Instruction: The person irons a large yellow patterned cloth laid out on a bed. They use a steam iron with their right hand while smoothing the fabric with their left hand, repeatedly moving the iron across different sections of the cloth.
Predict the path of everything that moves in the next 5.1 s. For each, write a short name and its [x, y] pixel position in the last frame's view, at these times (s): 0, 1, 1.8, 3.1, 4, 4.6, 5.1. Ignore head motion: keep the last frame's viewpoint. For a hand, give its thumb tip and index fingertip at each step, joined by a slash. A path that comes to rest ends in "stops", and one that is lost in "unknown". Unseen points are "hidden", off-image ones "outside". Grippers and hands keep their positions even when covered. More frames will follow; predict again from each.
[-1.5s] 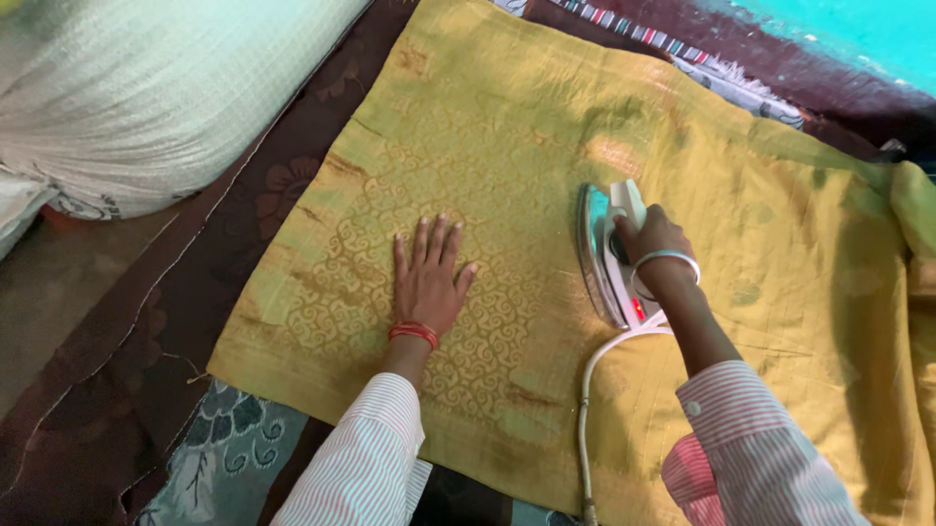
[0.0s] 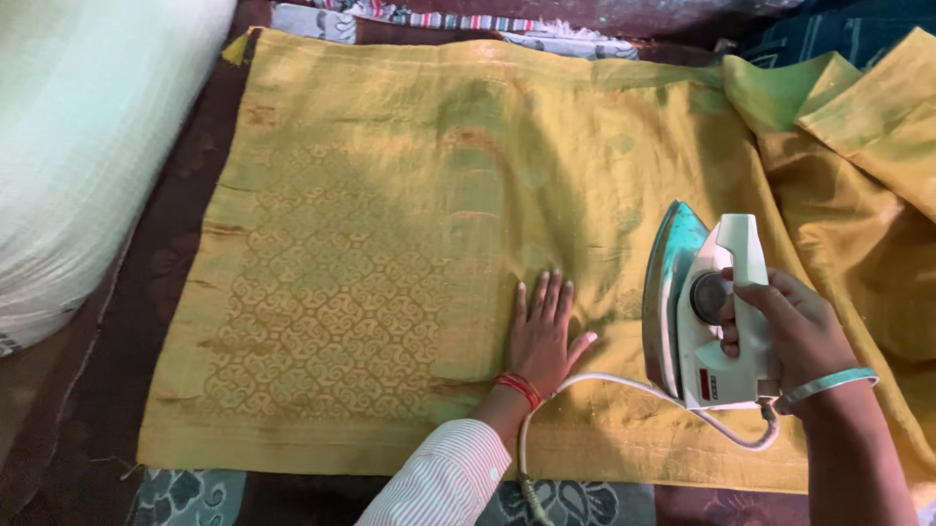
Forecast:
white and teal corded iron: [711, 310] [808, 316] [845, 319] [596, 297] [483, 303] [430, 271] [390, 279]
large yellow patterned cloth: [578, 260] [599, 269] [590, 267] [582, 286] [499, 253] stops
left hand: [595, 333]/[564, 278] [697, 316]/[673, 302] [716, 329]/[687, 313] [417, 342]/[399, 331] [379, 308]/[338, 278] [327, 303]/[279, 278] [281, 302]/[237, 283]
right hand: [748, 290]/[726, 280] [860, 297]/[837, 290] [904, 308]/[874, 297] [614, 279]/[600, 273] [486, 282]/[484, 278] [426, 243]/[434, 243] [385, 253]/[393, 254]

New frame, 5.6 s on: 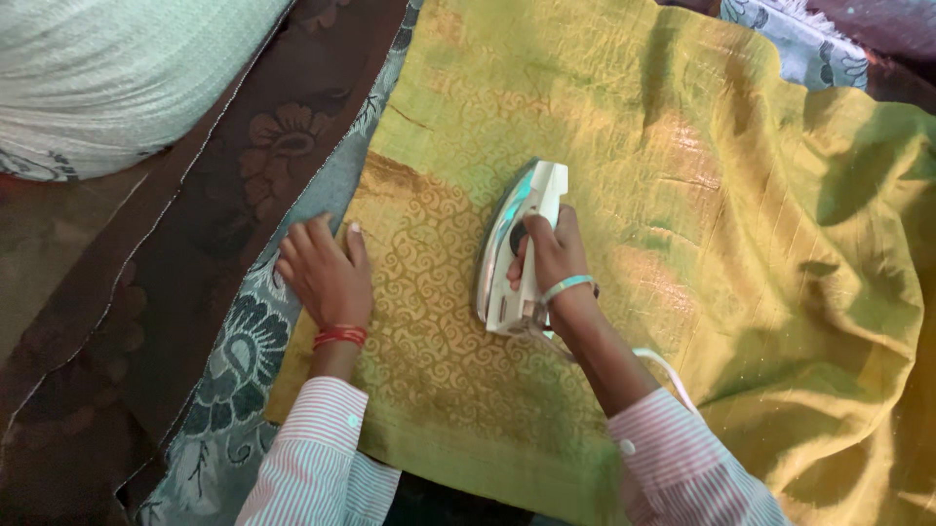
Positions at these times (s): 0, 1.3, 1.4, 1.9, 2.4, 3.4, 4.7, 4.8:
white and teal corded iron: [522, 250] [426, 242] [417, 250] [389, 227] [388, 251] [447, 259] [629, 232] [634, 241]
left hand: [355, 226]/[326, 218] [320, 223]/[318, 232] [321, 224]/[319, 232] [315, 229]/[311, 235] [314, 249]/[294, 236] [312, 257]/[301, 242] [464, 250]/[437, 202] [465, 249]/[438, 201]
right hand: [530, 214]/[536, 219] [419, 213]/[430, 211] [406, 219]/[416, 217] [368, 195]/[380, 191] [366, 222]/[381, 216] [437, 226]/[458, 217] [641, 190]/[645, 197] [645, 200]/[649, 206]

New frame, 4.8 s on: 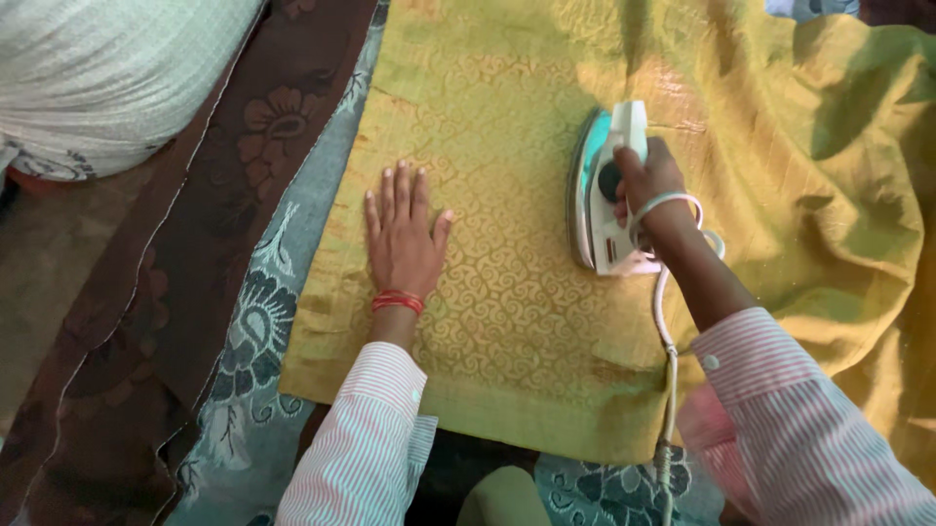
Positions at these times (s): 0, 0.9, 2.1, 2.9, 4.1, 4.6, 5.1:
white and teal corded iron: [613, 191] [777, 332] outside outside [732, 265] [688, 209] [678, 200]
large yellow patterned cloth: [702, 219] [702, 219] [684, 209] [691, 219] [671, 250] [647, 223] [647, 223]
left hand: [449, 215]/[418, 170] [483, 231]/[474, 197] [735, 519]/[743, 496] outside/[801, 502] [322, 269]/[293, 261] [477, 177]/[443, 124] [527, 166]/[505, 108]
right hand: [619, 148]/[625, 156] [809, 290]/[806, 296] outside outside [792, 230]/[754, 205] [734, 174]/[706, 157] [719, 166]/[698, 152]

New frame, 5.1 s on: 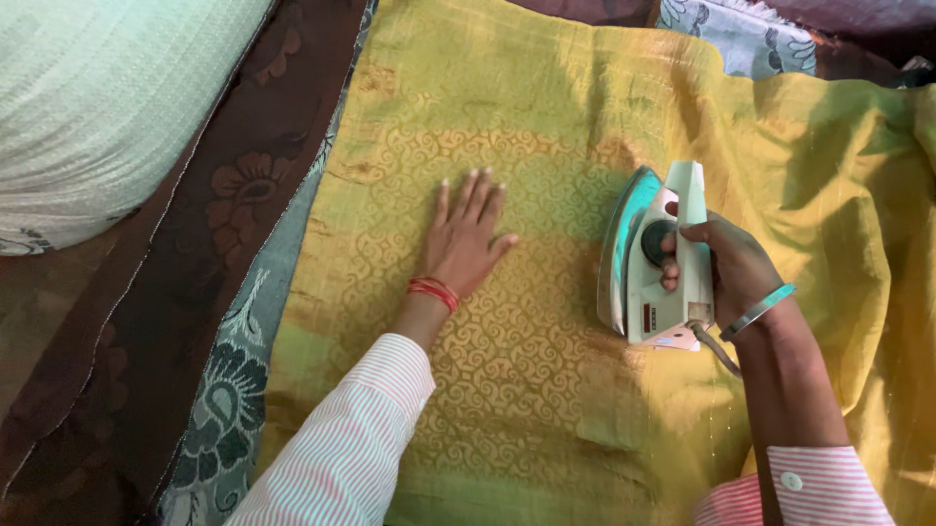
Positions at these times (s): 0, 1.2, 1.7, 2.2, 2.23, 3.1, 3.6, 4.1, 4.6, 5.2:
white and teal corded iron: [655, 259] [657, 168] [645, 151] [633, 124] [633, 122] [578, 120] [541, 103] [501, 94] [454, 92] [415, 71]
left hand: [510, 226]/[487, 173] [566, 227]/[537, 175] [578, 164]/[567, 110] [554, 136]/[529, 85] [547, 128]/[521, 78] [504, 91]/[485, 41] [440, 89]/[414, 40] [388, 80]/[352, 37] [369, 71]/[356, 48] [335, 53]/[323, 36]
right hand: [691, 228]/[670, 214] [679, 127]/[667, 135] [660, 107]/[659, 122] [643, 81]/[645, 100] [642, 77]/[644, 97] [578, 75]/[576, 95] [544, 54]/[545, 72] [498, 41]/[499, 65] [443, 44]/[446, 63] [393, 22]/[405, 44]

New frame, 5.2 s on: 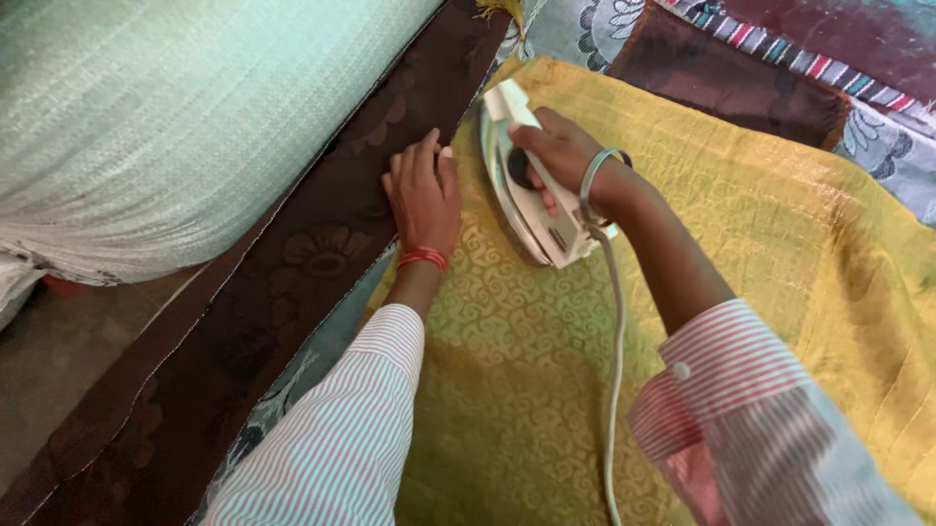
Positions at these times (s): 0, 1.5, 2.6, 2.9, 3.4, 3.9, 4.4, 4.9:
white and teal corded iron: [529, 177] [647, 215] [795, 233] [813, 241] [844, 258] [891, 279] outside outside
left hand: [448, 150]/[439, 131] [469, 166]/[431, 152] [630, 215]/[626, 166] [626, 216]/[615, 166] [622, 214]/[610, 163] [618, 217]/[608, 168] [614, 215]/[605, 173] [696, 263]/[687, 211]
right hand: [513, 128]/[522, 147] [635, 182]/[635, 194] [808, 189]/[801, 203] [830, 196]/[824, 214] [870, 216]/[856, 227] [923, 235]/[909, 245] outside outside

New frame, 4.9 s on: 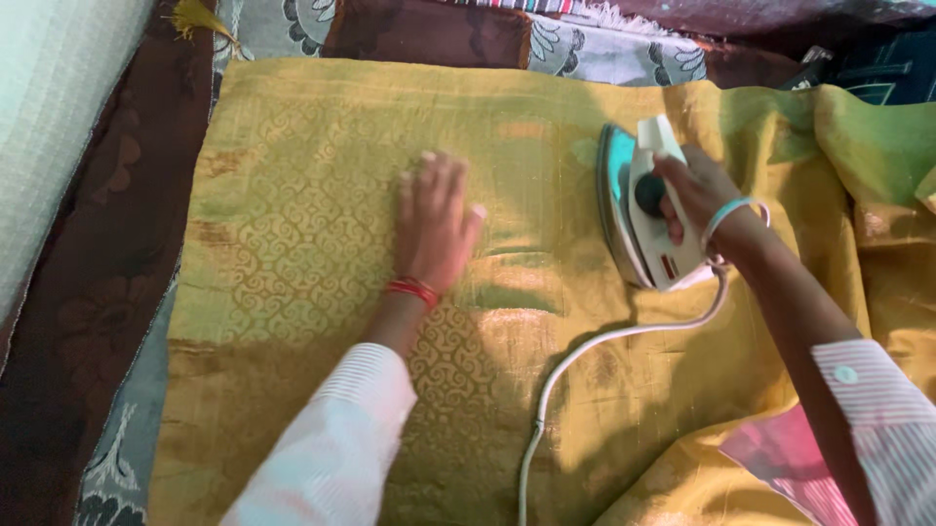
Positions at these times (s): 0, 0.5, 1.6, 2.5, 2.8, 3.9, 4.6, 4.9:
white and teal corded iron: [652, 205] [600, 271] [670, 362] [653, 417] [656, 431] [653, 439] [628, 426] [622, 423]
large yellow patterned cloth: [563, 292] [563, 292] [615, 343] [659, 469] stops
left hand: [472, 207]/[448, 160] [456, 241]/[428, 195] outside [493, 444]/[468, 385] [490, 440]/[465, 383] [545, 459]/[539, 397] [533, 457]/[499, 389] [528, 458]/[494, 391]
right hand: [658, 159]/[657, 176] [587, 257]/[589, 248] [679, 351]/[658, 331] [660, 394]/[650, 387] [666, 409]/[658, 399] [653, 415]/[651, 412] [629, 406]/[624, 397] [622, 400]/[617, 379]

